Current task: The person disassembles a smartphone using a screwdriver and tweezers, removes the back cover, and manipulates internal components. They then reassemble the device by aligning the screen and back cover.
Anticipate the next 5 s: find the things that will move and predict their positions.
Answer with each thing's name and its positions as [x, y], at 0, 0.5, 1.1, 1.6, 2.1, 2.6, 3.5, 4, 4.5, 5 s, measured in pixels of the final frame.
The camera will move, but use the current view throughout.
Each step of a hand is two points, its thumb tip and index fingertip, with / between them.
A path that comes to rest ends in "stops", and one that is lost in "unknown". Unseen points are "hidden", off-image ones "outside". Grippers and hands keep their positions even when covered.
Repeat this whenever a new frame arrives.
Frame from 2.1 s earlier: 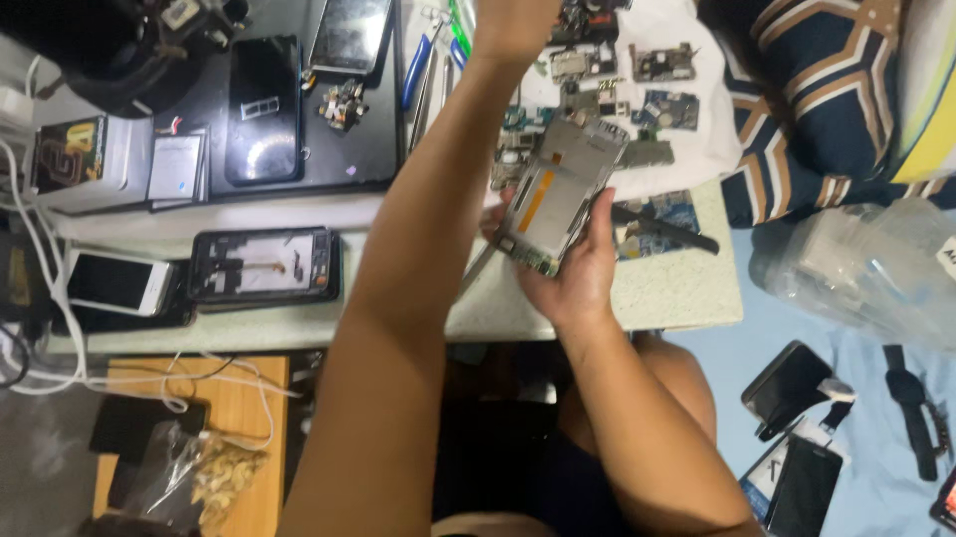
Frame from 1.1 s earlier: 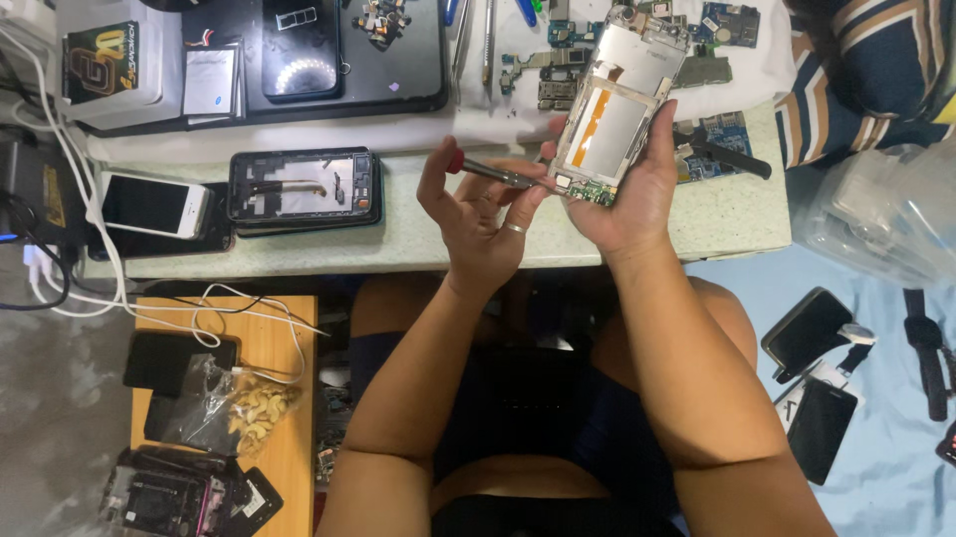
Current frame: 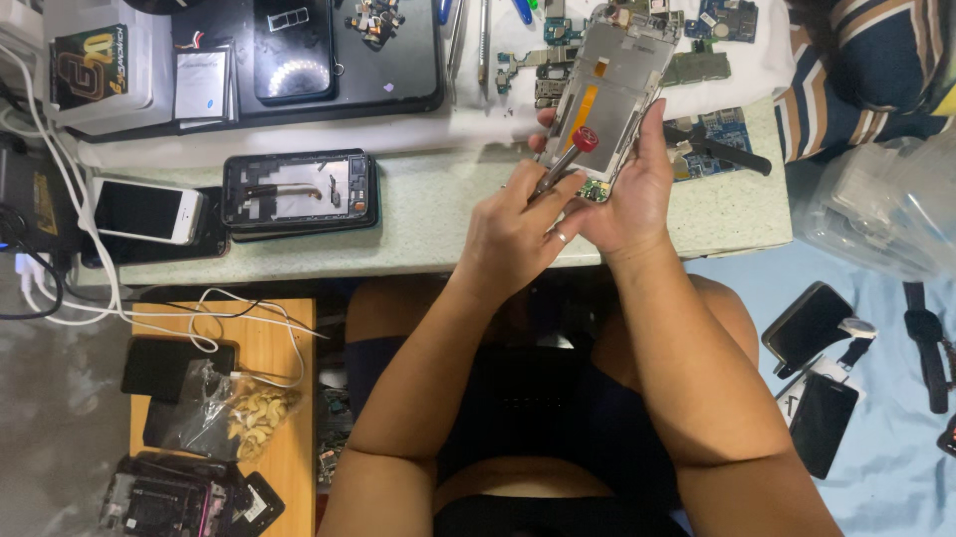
white smartphone screen with metal frame: [609, 101] [590, 98] [593, 106] [582, 106] [579, 109] [571, 114] [633, 98] [604, 102] [629, 102] [635, 97]
red-capped precision screwdriver: [562, 164] [565, 170] [553, 157] [539, 140] [518, 120] [500, 120] [515, 131] [475, 128] [495, 128] [495, 130]
small green circuit board: [595, 189] [588, 195] [581, 192] [576, 189] [567, 183] [557, 170] [557, 174] [530, 161] [547, 175] [552, 173]
left hand: [582, 221]/[577, 177] [586, 212]/[576, 181] [580, 201]/[570, 176] [563, 185]/[564, 164] [550, 176]/[546, 171] [543, 169]/[541, 160] [563, 192]/[542, 185] [538, 175]/[524, 179] [540, 184]/[529, 193] [545, 185]/[536, 184]
right hand: [669, 104]/[575, 91] [653, 105]/[556, 99] [655, 100]/[560, 94] [619, 103]/[553, 98] [610, 105]/[558, 102] [609, 108]/[545, 110] [623, 131]/[606, 81] [577, 148]/[581, 87] [603, 150]/[607, 83] [583, 160]/[610, 77]

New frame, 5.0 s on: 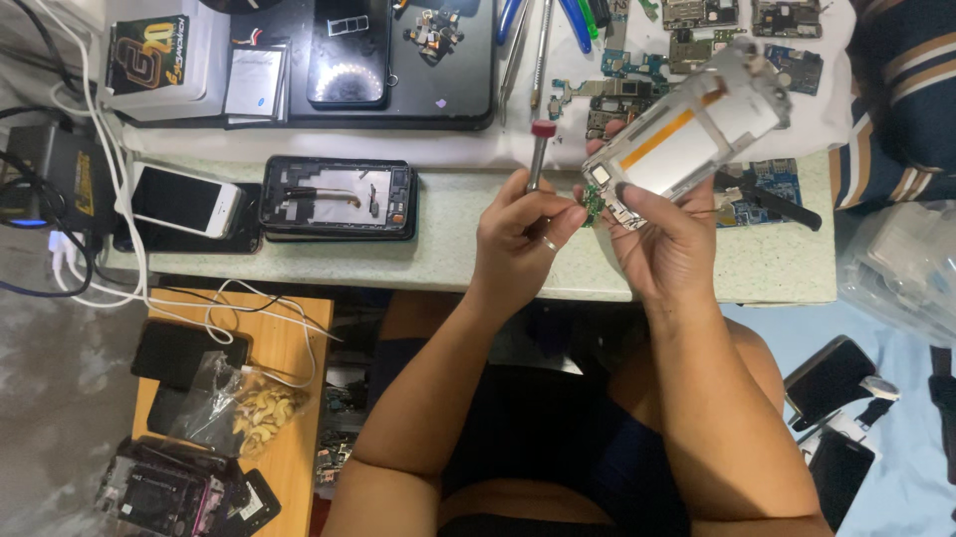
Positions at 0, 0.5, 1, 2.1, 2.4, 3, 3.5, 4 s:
white smartphone screen with metal frame: [686, 137] [681, 136] [701, 126] [664, 139] [678, 136] [787, 113] [777, 115] [769, 121]
red-capped precision screwdriver: [538, 155] [537, 153] [541, 161] [502, 135] [499, 131] [516, 181] [531, 180] [533, 203]
small green circuit board: [592, 203] [589, 202] [605, 195] [560, 186] [571, 176] [656, 138] [650, 139] [646, 147]
left hand: [583, 214]/[573, 212] [580, 214]/[574, 212] [582, 218]/[575, 205] [552, 184]/[549, 185] [550, 175]/[549, 170] [506, 206]/[504, 183] [525, 176]/[518, 168] [525, 224]/[525, 200]
right hand: [626, 195]/[661, 114] [652, 179]/[659, 115] [668, 171]/[682, 97] [625, 193]/[609, 135] [635, 184]/[617, 135] [735, 143]/[728, 97] [733, 143]/[718, 98] [732, 143]/[709, 104]

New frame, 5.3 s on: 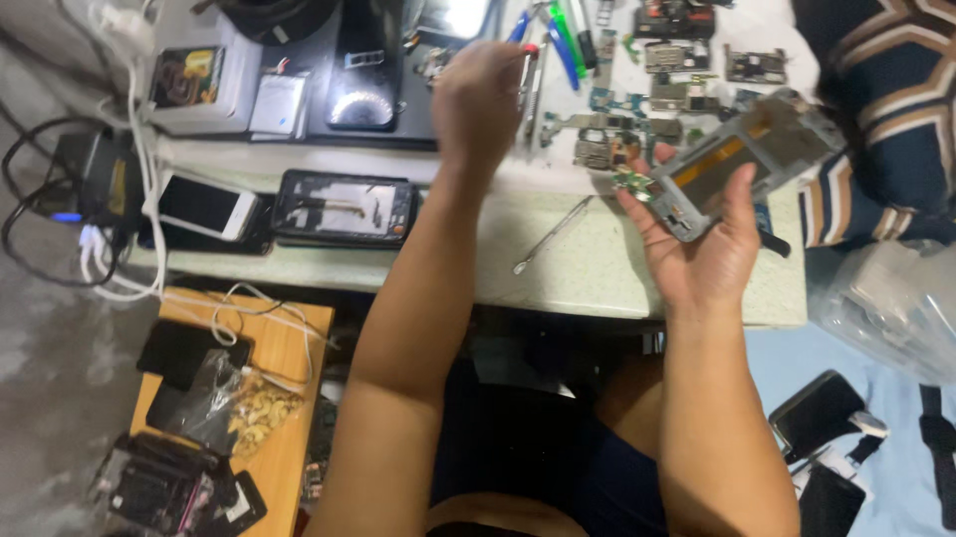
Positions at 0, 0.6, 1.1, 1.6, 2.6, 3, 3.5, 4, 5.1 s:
white smartphone screen with metal frame: [739, 161] [730, 163] [767, 170] [775, 167] [709, 154] [686, 158] [676, 160] [670, 164] [663, 162]
red-capped precision screwdriver: [526, 63] hidden hidden [515, 93] stops
blue-handled cutting pliers: [541, 33] [541, 33] [521, 24] [502, 15] [486, 208] [524, 242] [550, 231] [564, 228] [573, 224]
small green circuit board: [635, 185] [631, 180] [651, 192] [656, 215] [597, 233] [585, 245] stops
left hand: [514, 49]/[516, 56] [585, 49]/[587, 55] [593, 48]/[577, 29] outside [478, 250]/[501, 230] [525, 276]/[492, 256] [513, 228]/[495, 232] [526, 224]/[510, 222] [529, 222]/[516, 222]
right hand: [755, 172]/[697, 145] [755, 172]/[682, 144] [773, 187]/[710, 147] [676, 228]/[722, 153] [617, 232]/[664, 151] [610, 240]/[651, 161] [604, 241]/[641, 168] stops

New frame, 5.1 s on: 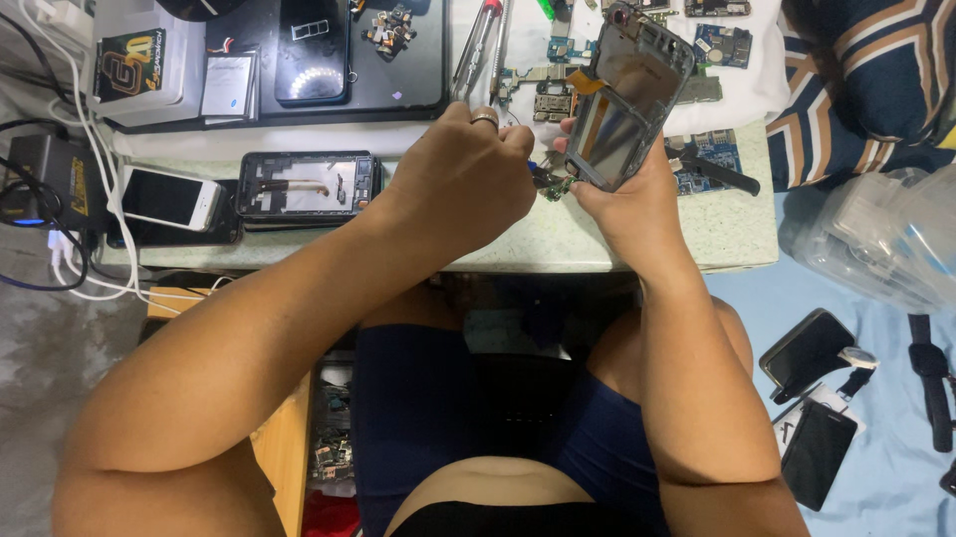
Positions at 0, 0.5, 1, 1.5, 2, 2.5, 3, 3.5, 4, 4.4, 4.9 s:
white smartphone screen with metal frame: [627, 98] [666, 86] [647, 108] [600, 108] [603, 113] [615, 115] [613, 110] [619, 113] [649, 107] [650, 104] [638, 108]
blue-handled cutting pliers: [539, 175] [502, 137] [481, 154] [440, 149] [443, 158] [314, 180] [252, 196] [407, 176] [472, 176] [464, 151] [472, 102]
small green circuit board: [556, 186] [560, 181] [527, 173] [485, 187] [495, 185] [417, 190] [341, 195] [266, 200] stops
left hand: [494, 176]/[481, 178] [484, 171]/[458, 157] [513, 186]/[503, 172] [485, 170]/[482, 166] [498, 172]/[490, 163] [363, 185]/[338, 179] [249, 221]/[251, 206] [434, 195]/[416, 188] [495, 204]/[469, 188] [482, 189]/[461, 151] [498, 7]/[494, 6]
right hand: [572, 183]/[602, 113] [578, 179]/[607, 101] [553, 181]/[598, 103] [520, 191]/[551, 116] [530, 179]/[557, 116] [571, 148]/[580, 106] [694, 125]/[578, 94] [686, 117]/[582, 96] [721, 116]/[611, 88] [726, 110]/[616, 79] [707, 107]/[604, 80]

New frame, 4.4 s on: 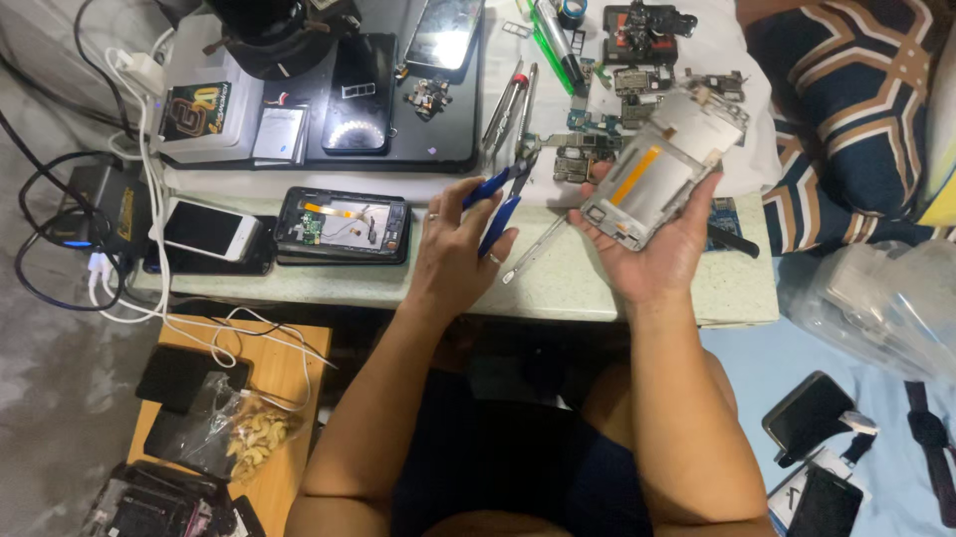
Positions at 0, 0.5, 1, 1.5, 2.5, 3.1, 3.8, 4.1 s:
white smartphone screen with metal frame: [662, 169] [651, 171] [636, 174] [631, 176] [636, 157] [638, 168] [631, 175] [633, 177]
blue-handled cutting pliers: [503, 194] [513, 153] [523, 113] [532, 74] stops
left hand: [511, 231]/[495, 196] [532, 83]/[528, 81] [573, 85]/[536, 90] [584, 166]/[591, 169] [584, 160]/[586, 139] [592, 172]/[596, 151] [585, 174]/[588, 159] [585, 175]/[588, 163]
right hand: [729, 177]/[632, 146] [712, 174]/[622, 146] [696, 174]/[609, 154] [689, 177]/[607, 158] [687, 183]/[629, 154] [691, 178]/[623, 155] [672, 188]/[617, 166] [679, 189]/[613, 163]

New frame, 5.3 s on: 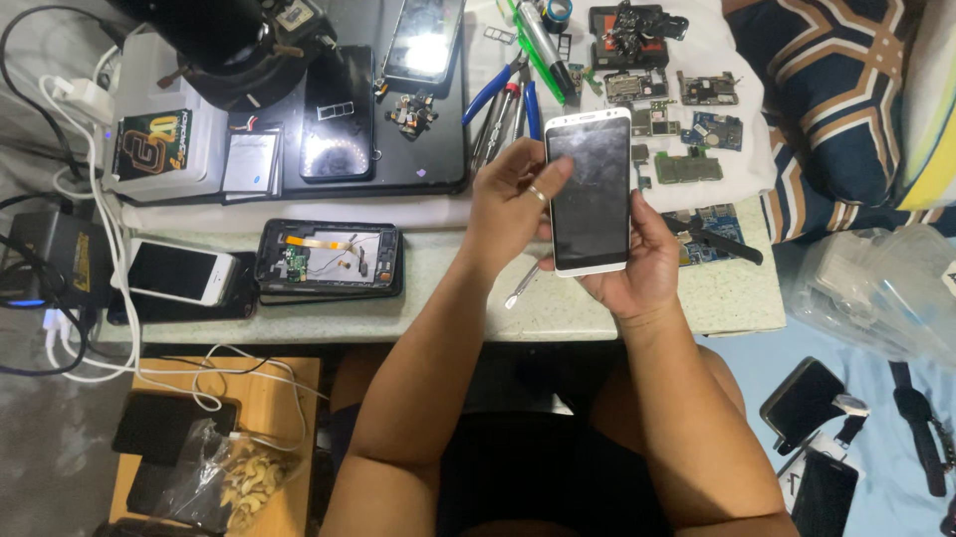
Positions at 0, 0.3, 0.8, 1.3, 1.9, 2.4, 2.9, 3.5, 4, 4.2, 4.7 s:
white smartphone screen with metal frame: [589, 192] [588, 197] [586, 197] [581, 192] [606, 178] [598, 180] [597, 178] [589, 174] [589, 170] stops
left hand: [568, 162]/[560, 173] [547, 158]/[557, 173] [543, 156]/[554, 180] [536, 147]/[548, 173] [599, 207]/[592, 150] [583, 198]/[587, 161] [581, 193]/[586, 172] [564, 181]/[569, 171] [552, 174]/[556, 160] [551, 165]/[557, 154] [551, 156]/[555, 139]
right hand: [642, 194]/[581, 177] [639, 199]/[573, 182] [641, 195]/[567, 185] [637, 205]/[574, 188] [616, 207]/[610, 158] [591, 218]/[619, 172] [597, 213]/[605, 187] [598, 207]/[639, 165] [618, 202]/[633, 171] [614, 207]/[631, 171] [633, 200]/[627, 169]

